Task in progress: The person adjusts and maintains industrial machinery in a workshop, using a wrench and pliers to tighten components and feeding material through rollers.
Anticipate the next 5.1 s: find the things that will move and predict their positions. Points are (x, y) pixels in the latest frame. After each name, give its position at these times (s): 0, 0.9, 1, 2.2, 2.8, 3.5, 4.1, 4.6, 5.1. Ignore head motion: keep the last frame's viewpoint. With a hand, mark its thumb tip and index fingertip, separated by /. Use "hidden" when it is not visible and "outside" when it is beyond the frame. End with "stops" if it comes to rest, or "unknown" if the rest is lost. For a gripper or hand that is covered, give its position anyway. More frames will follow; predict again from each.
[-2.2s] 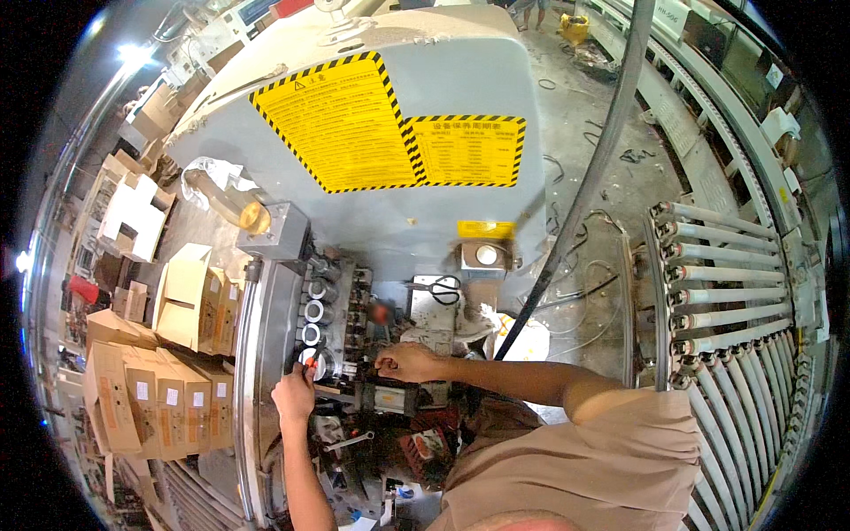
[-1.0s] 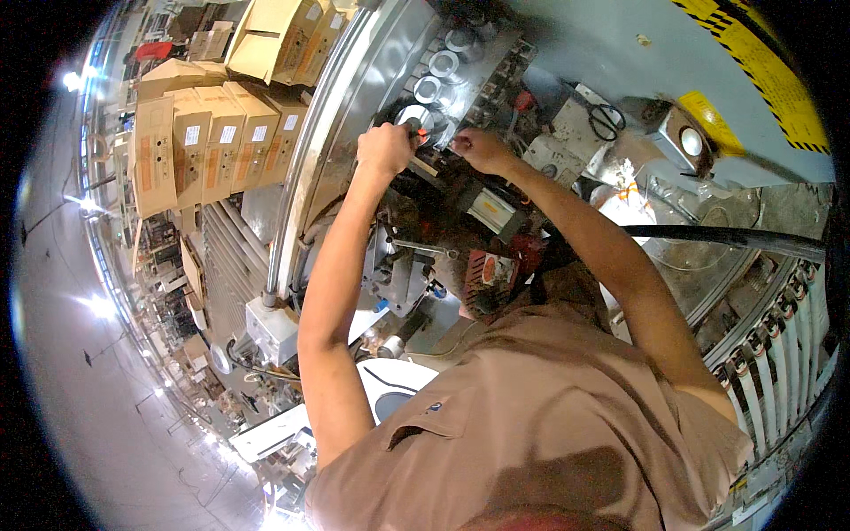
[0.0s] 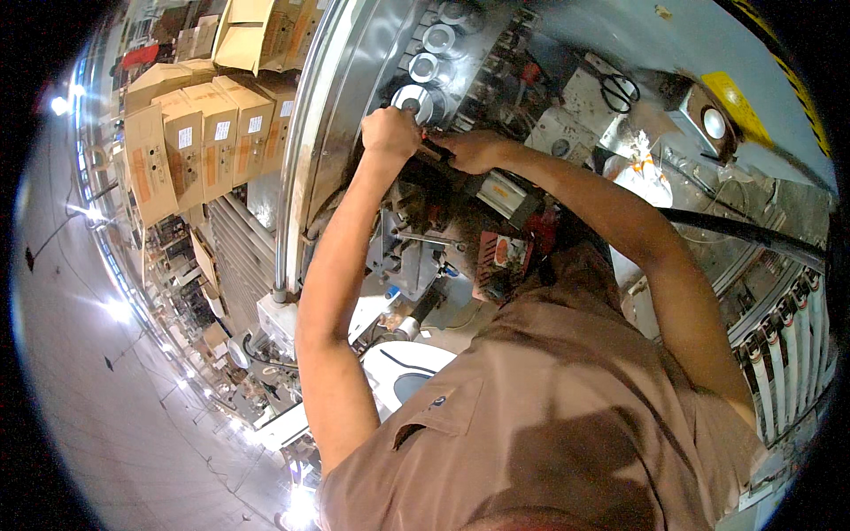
left hand: (421, 124)/(407, 126) (420, 122)/(409, 124) (415, 128)/(409, 131) (418, 131)/(411, 131) (429, 137)/(411, 133) (425, 149)/(407, 141) (417, 127)/(411, 127) (419, 127)/(410, 127) (412, 126)/(408, 126)
right hand: (454, 161)/(431, 132) (455, 145)/(460, 135) (453, 151)/(452, 131) (458, 167)/(437, 129) (454, 125)/(467, 96) (427, 64)/(422, 38) (448, 157)/(440, 145) (449, 148)/(432, 122) (444, 156)/(428, 132)

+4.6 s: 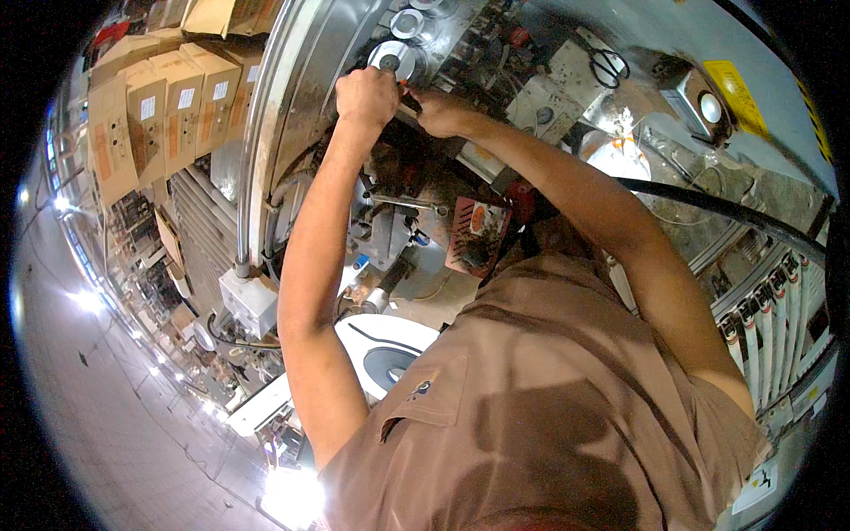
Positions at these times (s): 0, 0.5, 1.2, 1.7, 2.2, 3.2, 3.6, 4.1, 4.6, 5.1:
orange and black utility knife: (402, 86) (399, 88) (399, 90) (400, 85) (399, 88) (402, 87) (399, 88) (399, 84) (386, 92) (383, 110)
left hand: (392, 88)/(382, 88) (385, 86)/(380, 87) (387, 86)/(382, 84) (379, 91)/(376, 93) (384, 87)/(379, 88) (384, 87)/(379, 86) (384, 88)/(377, 90) (381, 92)/(374, 91) (387, 106)/(368, 104) (381, 124)/(360, 121)
right hand: (423, 111)/(405, 85) (418, 119)/(401, 94) (416, 118)/(401, 88) (419, 116)/(402, 84) (422, 121)/(400, 87) (414, 120)/(396, 91) (421, 121)/(400, 93) (420, 117)/(400, 88) (418, 70)/(424, 42) outside

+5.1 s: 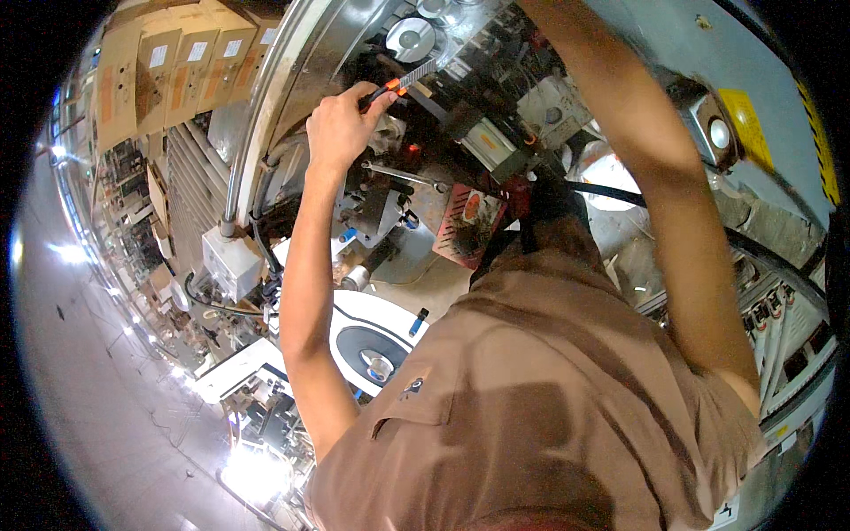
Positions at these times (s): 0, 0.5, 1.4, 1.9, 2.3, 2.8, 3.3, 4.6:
orange and black utility knife: (393, 86) (412, 72) (416, 67) (416, 71) (417, 70) (411, 70) (414, 70) (411, 54)
left hand: (389, 99)/(368, 95) (400, 68)/(393, 71) (400, 69)/(392, 71) (403, 67)/(393, 69) (403, 67)/(393, 69) (400, 70)/(391, 73) (401, 70)/(390, 72) (408, 67)/(382, 64)
right hand: outside (433, 98)/(437, 83) (407, 96)/(408, 84) (409, 99)/(405, 90) (412, 100)/(405, 93) (405, 98)/(404, 91) (410, 103)/(412, 77) (448, 48)/(455, 34)

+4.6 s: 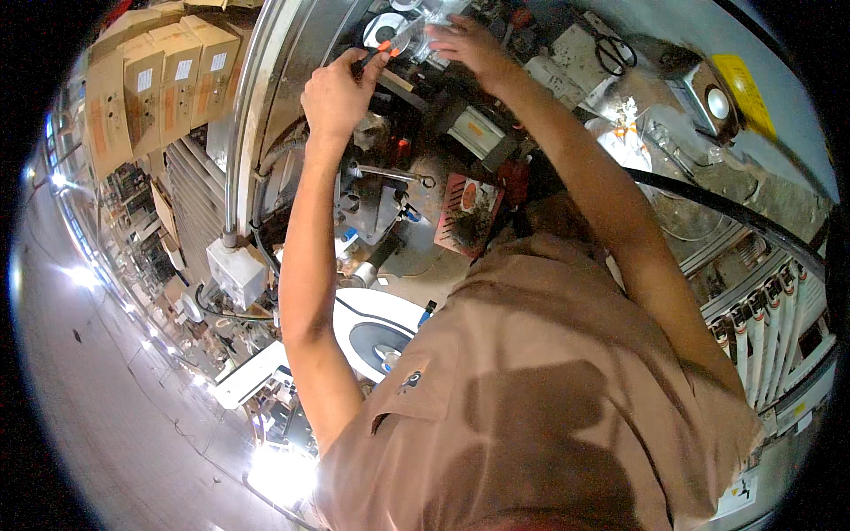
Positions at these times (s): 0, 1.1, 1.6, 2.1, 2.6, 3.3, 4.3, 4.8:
orange and black utility knife: (386, 49) (396, 65) (390, 45) (415, 104) (459, 163) (395, 65) stops
left hand: (385, 63)/(360, 63) (381, 63)/(374, 65) (391, 55)/(371, 58) (413, 124)/(408, 113) (455, 190)/(450, 169) (384, 68)/(373, 76) stops
right hand: (425, 39)/(432, 24) (421, 91)/(420, 71) (421, 68)/(431, 56) (453, 66)/(448, 70) (513, 96)/(505, 111) (403, 91)/(421, 64) (389, 117)/(386, 74) (389, 114)/(388, 61)

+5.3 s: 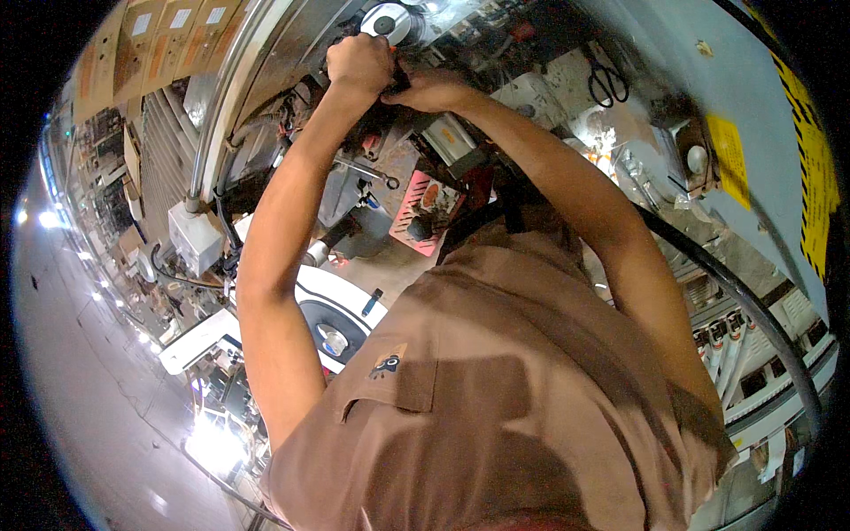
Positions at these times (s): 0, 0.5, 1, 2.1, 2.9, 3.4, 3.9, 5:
orange and black utility knife: (394, 54) (399, 35) (387, 66) (391, 60) stops
left hand: (380, 60)/(372, 58) (398, 62)/(388, 60) (389, 83)/(378, 77) (379, 70)/(371, 74) (377, 61)/(371, 59) (377, 61)/(367, 61) (386, 68)/(367, 62) (380, 54)/(365, 55)
right hand: (377, 104)/(386, 60) (419, 54)/(418, 34) (463, 16)/(454, 5) (432, 70)/(438, 52) (395, 93)/(394, 50) (396, 95)/(397, 53) (425, 44)/(423, 37) (395, 90)/(394, 53)

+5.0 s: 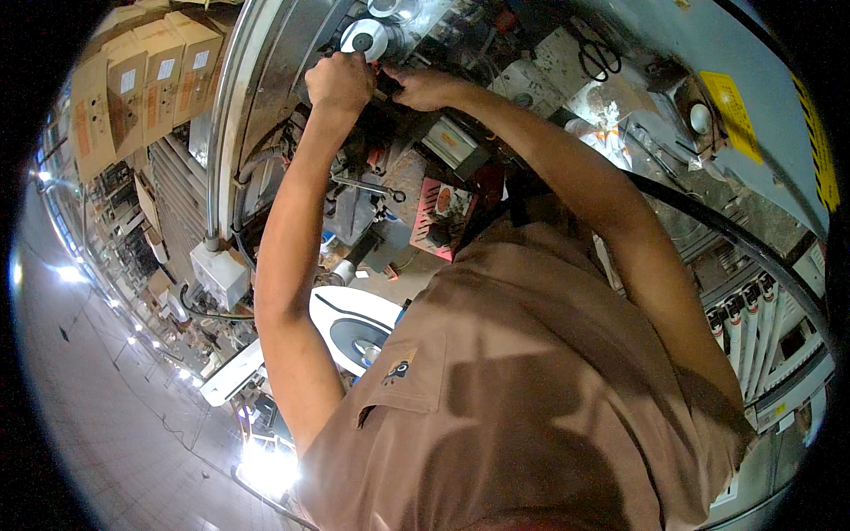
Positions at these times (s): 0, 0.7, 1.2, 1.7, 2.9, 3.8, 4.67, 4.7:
orange and black utility knife: (375, 68) (369, 42) (380, 44) (389, 4) hidden hidden hidden hidden
left hand: (366, 68)/(353, 71) (367, 59)/(348, 68) (374, 54)/(356, 48) (380, 12)/(369, 16) stops
right hand: (390, 100)/(381, 64) (403, 50)/(415, 30) (446, 15)/(439, 7) (413, 28)/outside (424, 37)/(421, 3) (408, 38)/(410, 0) (419, 44)/(413, 17) (417, 44)/(413, 16)

